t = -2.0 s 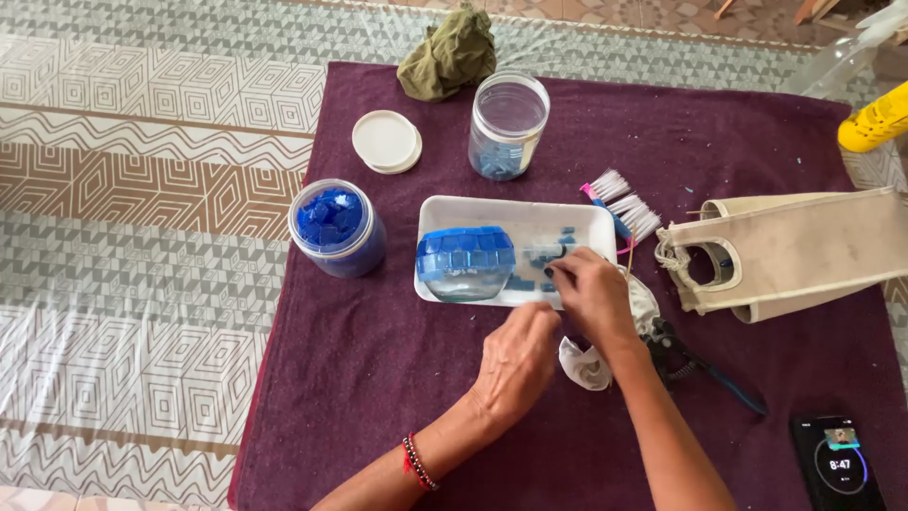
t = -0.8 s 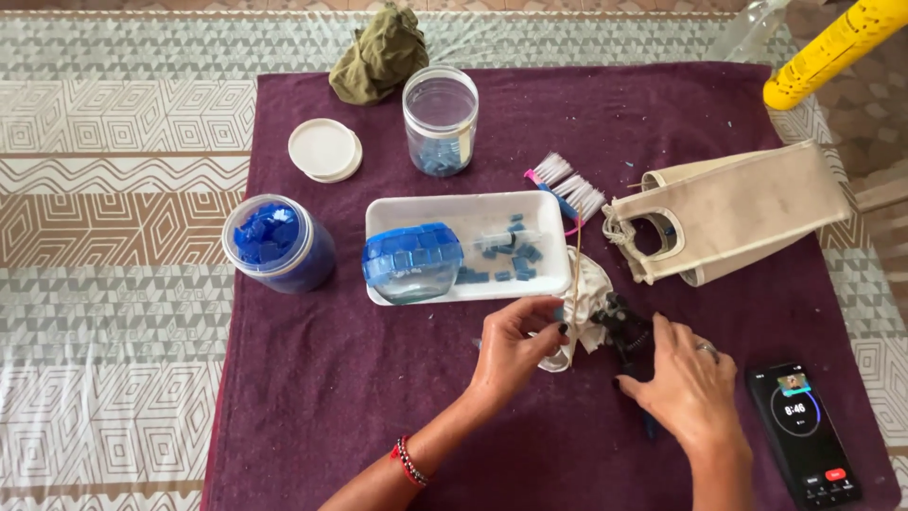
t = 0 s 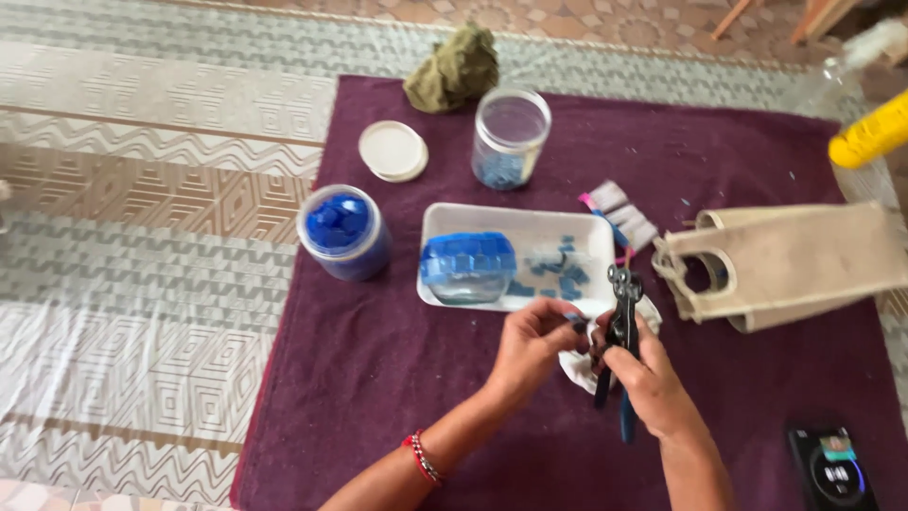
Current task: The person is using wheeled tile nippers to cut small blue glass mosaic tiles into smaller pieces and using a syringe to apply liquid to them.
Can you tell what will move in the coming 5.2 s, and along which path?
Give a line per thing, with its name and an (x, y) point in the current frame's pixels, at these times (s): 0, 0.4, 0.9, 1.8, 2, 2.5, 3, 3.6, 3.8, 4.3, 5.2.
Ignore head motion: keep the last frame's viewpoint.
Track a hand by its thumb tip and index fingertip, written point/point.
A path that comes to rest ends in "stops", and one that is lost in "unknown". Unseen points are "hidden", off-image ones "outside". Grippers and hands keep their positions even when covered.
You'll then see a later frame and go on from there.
black wheeled tile nippers with blue handles: (621, 338) (598, 324) (641, 304) (609, 347) (607, 352) (602, 356) stops
small blue glass tile: (575, 319) (635, 317) (674, 326) (581, 306) (579, 305) (574, 306) stops
left hand: (580, 334)/(575, 317) (624, 321)/(631, 310) (664, 335)/(674, 317) (574, 315)/(579, 304) (573, 314)/(576, 303) stops
right hand: (605, 348)/(599, 330) (585, 327)/(591, 291) (591, 358)/(614, 299) (619, 401)/(580, 383) (610, 407)/(582, 394) (603, 410)/(582, 404) (603, 410)/(583, 406) (596, 414)/(593, 427) (597, 411)/(581, 414) (601, 411)/(587, 416) (591, 413)/(578, 417)

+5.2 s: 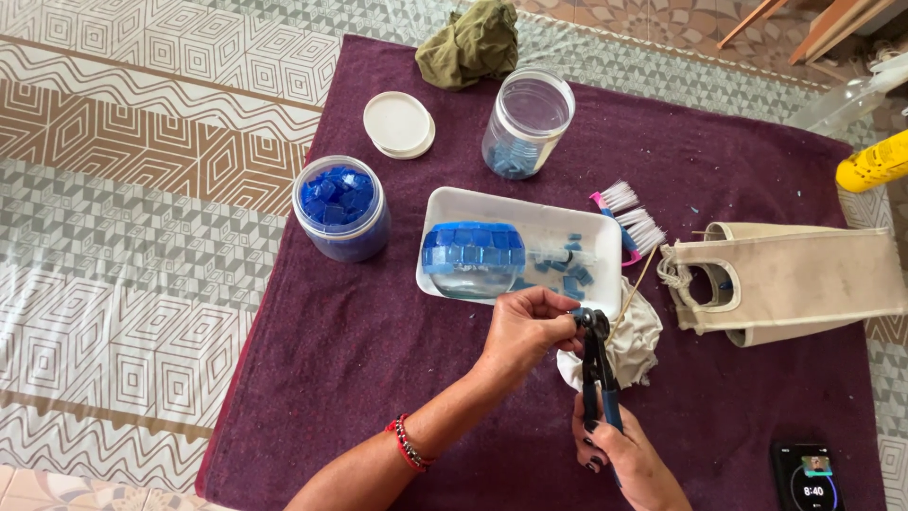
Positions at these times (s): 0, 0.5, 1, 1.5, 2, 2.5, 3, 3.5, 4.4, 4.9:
right hand: (588, 424)/(572, 425) (593, 423)/(568, 416) (587, 424)/(569, 422) (594, 429)/(577, 425) (590, 427)/(565, 415) (582, 420)/(568, 420) (581, 415)/(570, 416) (606, 419)/(577, 405) (598, 431)/(570, 417) (596, 425)/(565, 410)

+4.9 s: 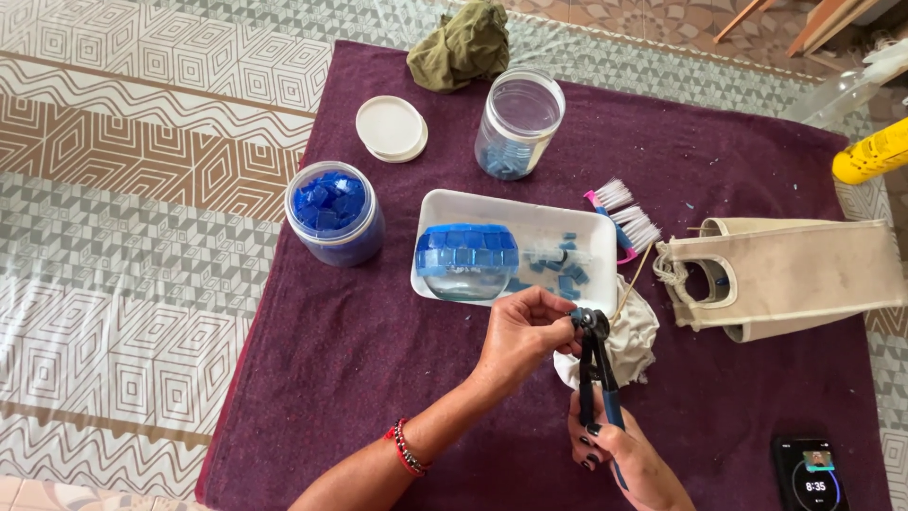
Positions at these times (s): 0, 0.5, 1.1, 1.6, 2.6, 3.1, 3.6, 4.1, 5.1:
black wheeled tile nippers with blue handles: (596, 368) (594, 368) (593, 368) (591, 366) (622, 356) (635, 368) (613, 375) (560, 407) (545, 407)
small blue glass tile: (576, 315) (575, 317) (575, 317) (575, 316) (582, 306) (582, 302) (583, 310) (560, 348) (448, 327)
left hand: (580, 322)/(573, 315) (581, 323)/(572, 317) (579, 324)/(573, 317) (582, 324)/(572, 317) (576, 317)/(587, 295) (566, 310)/(582, 293) (578, 311)/(579, 312) (561, 351)/(564, 341) (439, 329)/(423, 319)
right hand: (594, 424)/(563, 411) (586, 426)/(565, 419) (590, 432)/(566, 420) (582, 429)/(563, 420) (610, 418)/(590, 411) (623, 428)/(603, 412) (613, 420)/(633, 369) (557, 431)/(579, 379) (459, 342)/(456, 329)

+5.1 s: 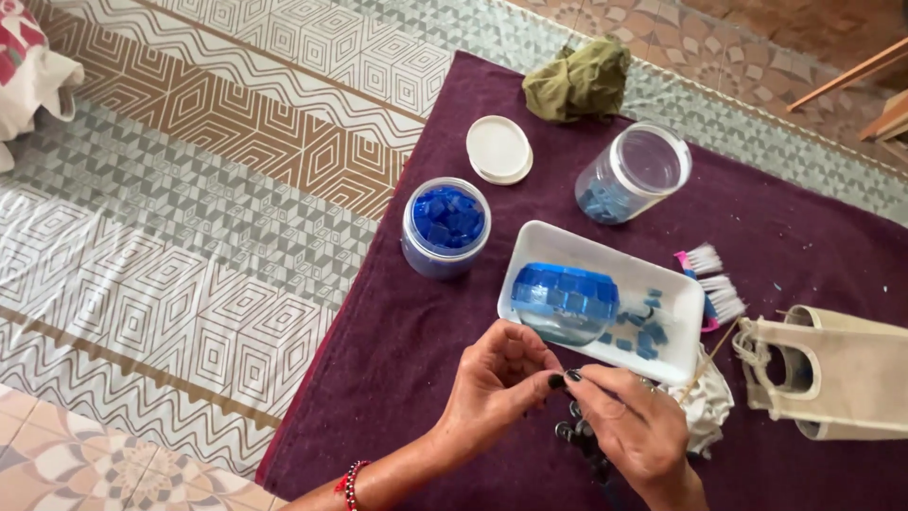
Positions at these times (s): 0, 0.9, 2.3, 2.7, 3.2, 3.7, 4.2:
black wheeled tile nippers with blue handles: (596, 451) (596, 451) (596, 451) (596, 451) (596, 451) (596, 451) (665, 476)
small blue glass tile: (565, 375) (561, 314) (591, 335) (658, 406) (667, 405) (657, 407) (648, 393)
left hand: (557, 375)/(538, 360) (546, 334)/(510, 253) (565, 379)/(513, 290) (637, 408)/(642, 395) (664, 409)/(649, 371) (649, 408)/(655, 401) (642, 408)/(647, 383)
right hand: (573, 392)/(575, 379) (571, 324)/(573, 311) (597, 346)/(607, 335) (663, 421)/(676, 414) (705, 478)/(705, 451) outside/(667, 435) outside/(651, 501)

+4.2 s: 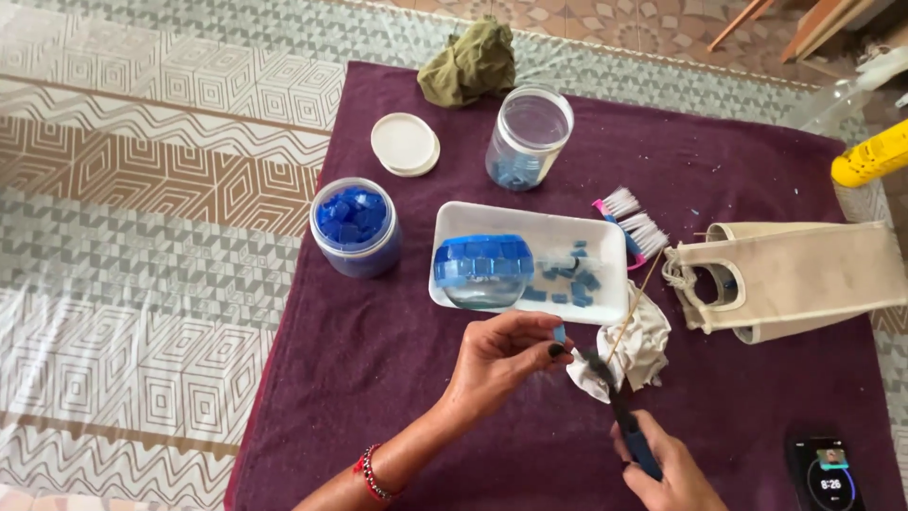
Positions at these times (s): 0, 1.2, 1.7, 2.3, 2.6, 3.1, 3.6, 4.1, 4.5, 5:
black wheeled tile nippers with blue handles: (621, 413) (589, 395) (587, 398) stops
left hand: (555, 348)/(558, 324) (560, 350)/(550, 349) stops
right hand: (626, 467)/(613, 439) (583, 458)/(569, 446) (585, 463)/(562, 446) (580, 462)/(559, 447) (587, 460)/(567, 447) (582, 456)/(558, 442) (581, 462)/(561, 447) (580, 461)/(569, 451) (575, 454)/(556, 447) (573, 462)/(556, 447)

